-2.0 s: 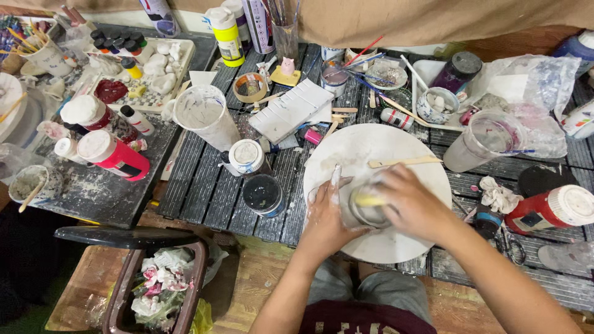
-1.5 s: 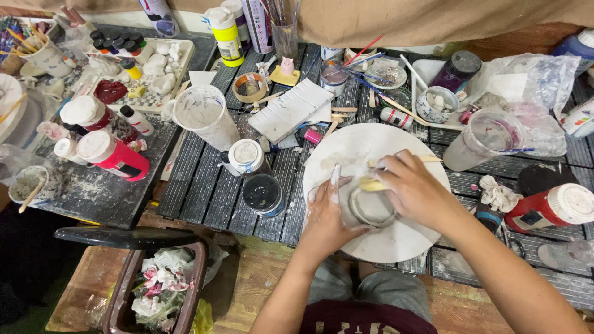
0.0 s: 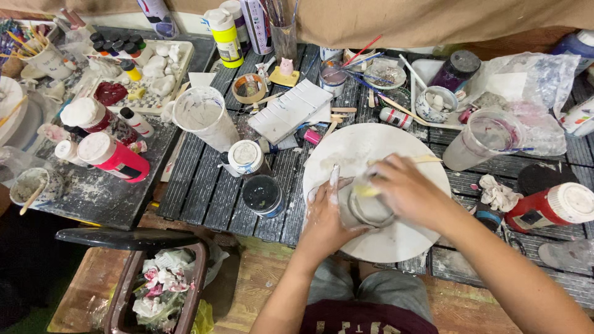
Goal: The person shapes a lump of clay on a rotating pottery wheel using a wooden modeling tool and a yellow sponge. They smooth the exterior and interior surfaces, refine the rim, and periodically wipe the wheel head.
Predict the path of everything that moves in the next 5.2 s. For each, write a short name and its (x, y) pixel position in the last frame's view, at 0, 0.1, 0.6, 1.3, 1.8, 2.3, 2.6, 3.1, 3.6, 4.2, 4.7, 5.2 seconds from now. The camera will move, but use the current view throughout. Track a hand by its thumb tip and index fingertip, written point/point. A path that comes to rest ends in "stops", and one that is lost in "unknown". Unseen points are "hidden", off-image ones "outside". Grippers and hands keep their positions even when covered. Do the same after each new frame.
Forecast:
yellow sponge: (368, 190) (374, 182) (368, 187) (372, 192) (375, 187) (381, 181) (377, 185) (409, 170) (394, 179) (422, 180) (394, 197) (389, 203)
small gray clay dish: (371, 206) (374, 204) (372, 204) (373, 206) (374, 205) (377, 205) (376, 205) (378, 202) (381, 204) (387, 206) (387, 205) (380, 206)
left hand: (374, 232)/(339, 171) (372, 230)/(332, 167) (376, 232)/(338, 171) (377, 234)/(355, 181) (377, 234)/(354, 181) (378, 234)/(339, 171) (379, 234)/(345, 176) (376, 232)/(352, 170) (380, 233)/(352, 169) (383, 237)/(372, 166) (390, 237)/(373, 163) (391, 230)/(378, 170)
right hand: (385, 194)/(366, 180) (388, 190)/(367, 174) (388, 191)/(372, 177) (385, 199)/(370, 188) (387, 195)/(371, 187) (389, 194)/(376, 177) (386, 195)/(372, 185) (410, 181)/(398, 163) (399, 187)/(384, 173) (420, 188)/(413, 175) (403, 206)/(392, 192) (389, 212)/(385, 194)

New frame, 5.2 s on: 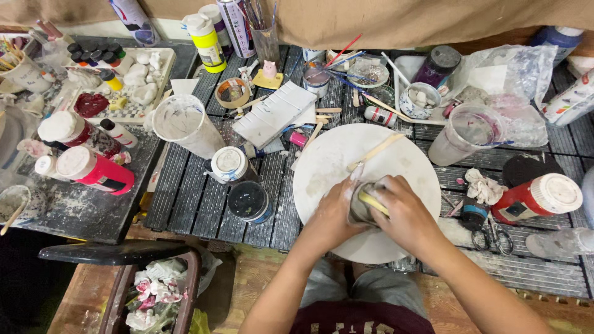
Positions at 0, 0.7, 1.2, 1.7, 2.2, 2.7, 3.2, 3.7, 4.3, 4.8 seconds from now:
yellow sponge: (373, 201) (369, 198) (383, 196) (387, 197) (384, 207) (378, 205) (354, 224) (373, 229) (436, 213) (416, 224)
small gray clay dish: (363, 205) (363, 209) (373, 206) (370, 208) (368, 208) (363, 206) (379, 198) stops
left hand: (376, 228)/(360, 169) (369, 234)/(349, 191) (366, 233)/(343, 191) (366, 233)/(343, 189) (364, 234)/(342, 187) (351, 228)/(339, 183) (325, 217)/(334, 182) (329, 215)/(332, 182) (338, 211)/(342, 186) (345, 212)/(346, 187)
right hand: (374, 210)/(369, 192) (373, 209)/(366, 191) (386, 205)/(379, 190) (390, 207)/(375, 193) (393, 215)/(376, 203) (389, 212)/(370, 205) (374, 238)/(355, 220) (390, 243)/(370, 228) (449, 229)/(439, 215) (423, 236)/(414, 231)

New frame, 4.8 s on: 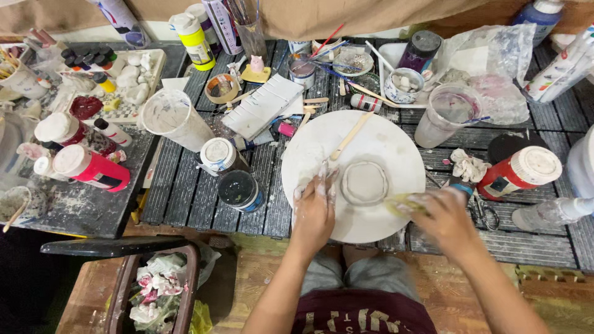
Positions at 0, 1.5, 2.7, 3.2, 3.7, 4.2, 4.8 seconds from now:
yellow sponge: (401, 203) (366, 198) (370, 184) (358, 176) (354, 187) (346, 180) (371, 175)
left hand: (331, 194)/(331, 170) (340, 194)/(331, 163) (325, 175)/(320, 151) (317, 178)/(316, 150) (313, 180)/(308, 166) (295, 170)/(293, 149) (294, 170)/(294, 148)
right hand: (407, 214)/(399, 210) (384, 218)/(374, 205) (377, 197)/(373, 187) (368, 190)/(365, 177) (358, 198)/(353, 187) (360, 188)/(351, 179) (374, 188)/(364, 174)

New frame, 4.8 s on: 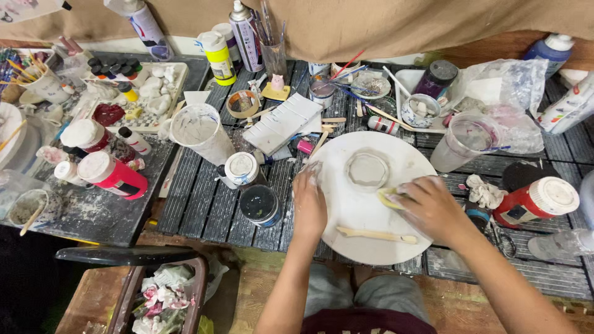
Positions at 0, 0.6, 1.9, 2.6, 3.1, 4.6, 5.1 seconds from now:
yellow sponge: (391, 198) (372, 201) (399, 189) (396, 190) (394, 193) (406, 190) (392, 199)
small gray clay dish: (367, 170) (368, 171) (370, 169) (376, 171) stops
left hand: (315, 188)/(315, 167) (355, 204)/(360, 172) (355, 203)/(360, 170) (356, 210)/(366, 167) (349, 205)/(360, 163) (359, 219)/(374, 182) (358, 220)/(372, 181)
right hand: (393, 211)/(385, 196) (390, 211)/(380, 203) (407, 203)/(401, 194) (400, 199)/(397, 194) (402, 203)/(397, 193) (406, 208)/(403, 195) (402, 211)/(402, 203)

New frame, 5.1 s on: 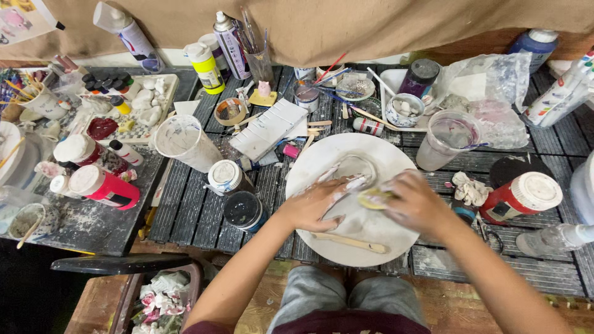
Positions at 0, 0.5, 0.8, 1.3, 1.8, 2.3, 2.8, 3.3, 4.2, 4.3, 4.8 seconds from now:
yellow sponge: (374, 199) (369, 195) (369, 200) (385, 205) (368, 201) (349, 214) (340, 220) (344, 232) (365, 222) (367, 224) (346, 230)
small gray clay dish: (355, 172) (352, 172) (352, 174) (335, 202) stops
left hand: (341, 221)/(353, 182) (340, 220)/(352, 180) (341, 221)/(353, 180) (315, 191)/(310, 152) (310, 192)/(295, 165) (292, 190)/(280, 172) (297, 203)/(285, 180) (302, 213)/(295, 191) stops
right hand: (384, 210)/(384, 202) (378, 209)/(375, 200) (378, 210)/(371, 202) (391, 216)/(383, 202) (371, 213)/(366, 200) (359, 224)/(347, 210) (352, 234)/(347, 223) (354, 246)/(344, 234) (364, 236)/(358, 225) (366, 238)/(361, 225) (356, 241)/(347, 230)

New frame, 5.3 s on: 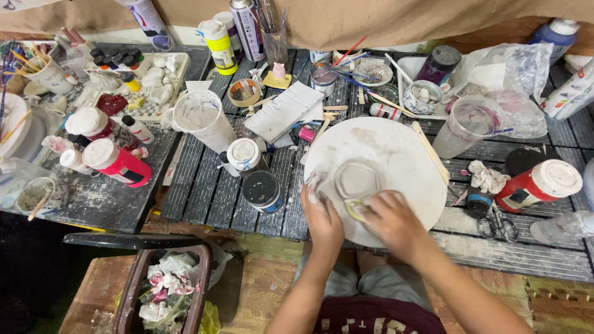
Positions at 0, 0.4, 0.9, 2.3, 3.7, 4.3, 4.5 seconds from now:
yellow sponge: (356, 209) (375, 209) (392, 212) (392, 204) (388, 209) (385, 208) (371, 211)
left hand: (325, 197)/(319, 177) (331, 205)/(320, 187) (332, 205)/(323, 186) (333, 204)/(329, 184) (348, 212)/(357, 178) stops
right hand: (371, 224)/(362, 210) (377, 221)/(376, 211) (385, 225)/(382, 209) (390, 219)/(384, 207) (390, 224)/(391, 212) (381, 224)/(380, 212) (378, 222)/(378, 212)

